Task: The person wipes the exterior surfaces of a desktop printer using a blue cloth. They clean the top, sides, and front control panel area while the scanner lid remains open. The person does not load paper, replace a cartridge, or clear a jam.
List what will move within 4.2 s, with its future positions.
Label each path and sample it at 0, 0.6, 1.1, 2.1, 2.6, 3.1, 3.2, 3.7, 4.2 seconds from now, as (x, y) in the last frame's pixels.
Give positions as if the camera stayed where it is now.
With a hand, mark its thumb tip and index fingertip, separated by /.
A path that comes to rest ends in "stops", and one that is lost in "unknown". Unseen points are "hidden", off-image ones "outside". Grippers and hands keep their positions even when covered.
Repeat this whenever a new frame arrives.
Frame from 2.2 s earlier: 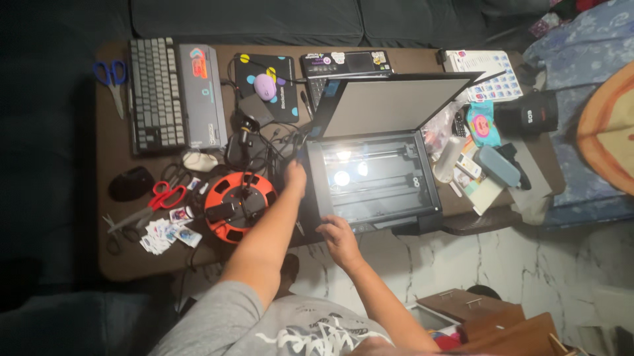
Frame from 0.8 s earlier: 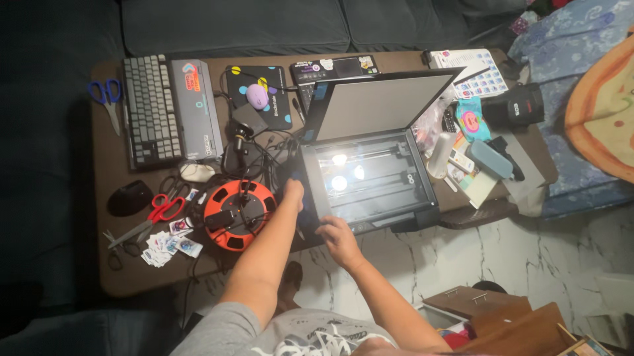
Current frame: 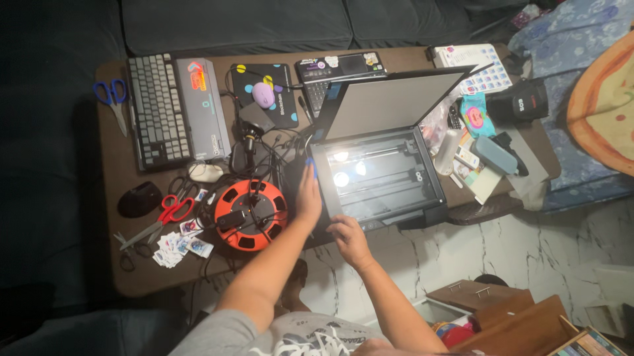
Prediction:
blue cloth: (310, 168) (316, 189) (321, 207) hidden hidden hidden hidden hidden hidden
left hand: (315, 180)/(311, 162) (321, 200)/(317, 182) (324, 213)/(319, 196) (312, 200)/(311, 194) (306, 197)/(306, 194) (308, 191)/(310, 198) (304, 184)/(312, 191) (305, 179)/(312, 186) (308, 178)/(313, 183)
right hand: (335, 232)/(330, 228) (336, 233)/(331, 228) (344, 233)/(340, 223) (346, 236)/(338, 223) (343, 237)/(336, 225) (341, 235)/(337, 227) (341, 235)/(336, 227) (345, 236)/(340, 229) (350, 240)/(346, 232)

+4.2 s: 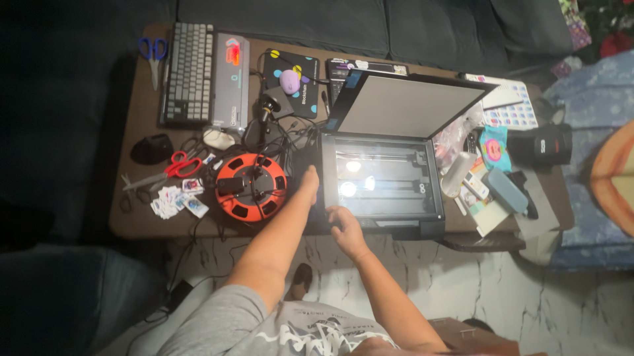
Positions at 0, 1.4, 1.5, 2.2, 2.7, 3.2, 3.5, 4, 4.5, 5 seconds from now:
blue cloth: hidden (307, 230) (308, 231) (313, 237) (309, 228) (312, 229) (314, 229) (316, 219) (317, 200) (316, 178)
left hand: (312, 168)/(315, 175) (300, 193)/(303, 198) (302, 199)/(303, 201) (299, 203)/(296, 200) (299, 193)/(302, 199) (302, 186)/(303, 188) (305, 197)/(302, 195) (305, 181)/(307, 179) (312, 195)/(314, 178) (313, 179)/(314, 162)

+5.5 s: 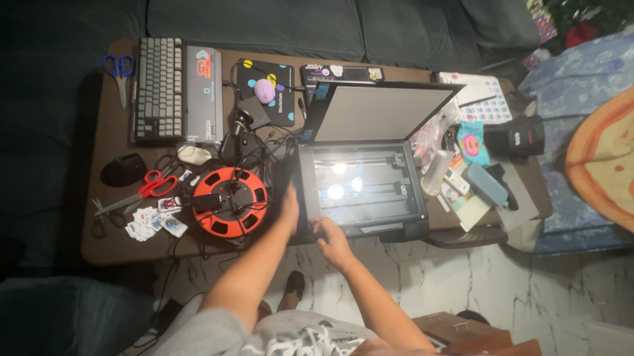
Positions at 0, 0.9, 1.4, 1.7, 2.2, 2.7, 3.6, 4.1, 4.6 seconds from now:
blue cloth: (302, 210) (304, 235) (315, 249) (314, 243) (315, 238) (325, 237) (330, 239) (329, 239) (321, 239)
left hand: (291, 187)/(292, 183) (291, 211)/(295, 209) (287, 224)/(302, 216) (293, 224)/(300, 216) (297, 224)/(303, 212) (306, 240)/(299, 224) (308, 245)/(312, 229) (313, 244)/(316, 229) (299, 242)/(304, 227)
right hand: (322, 243)/(317, 231) (329, 246)/(323, 235) (328, 243)/(322, 234) (328, 239)/(321, 234) (354, 240)/(349, 236) (375, 239)/(364, 239) (371, 233)/(367, 231) (364, 232)/(360, 228) (363, 226)/(359, 224)

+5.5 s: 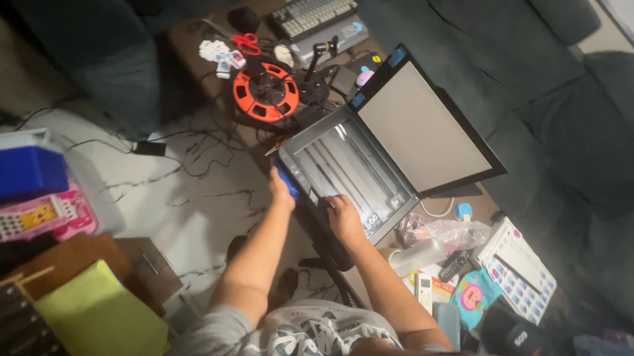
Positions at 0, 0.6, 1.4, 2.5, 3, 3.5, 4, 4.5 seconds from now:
blue cloth: (287, 183) (305, 196) (304, 190) (292, 183) (284, 171) (302, 191) (318, 218) (317, 237)
left hand: (272, 165)/(285, 165) (307, 193)/(292, 178) (299, 182)/(282, 168) (316, 197)/(316, 185) (300, 175)/(294, 159) (308, 186)/(289, 179) (299, 197)/(309, 200) (314, 227)/(313, 219)
right hand: (330, 210)/(327, 200) (336, 217)/(328, 205) (340, 222)/(334, 210) (355, 246)/(349, 241) (351, 243)/(345, 237) (351, 245)/(346, 242) (350, 245)/(346, 241) (365, 251)/(360, 244)

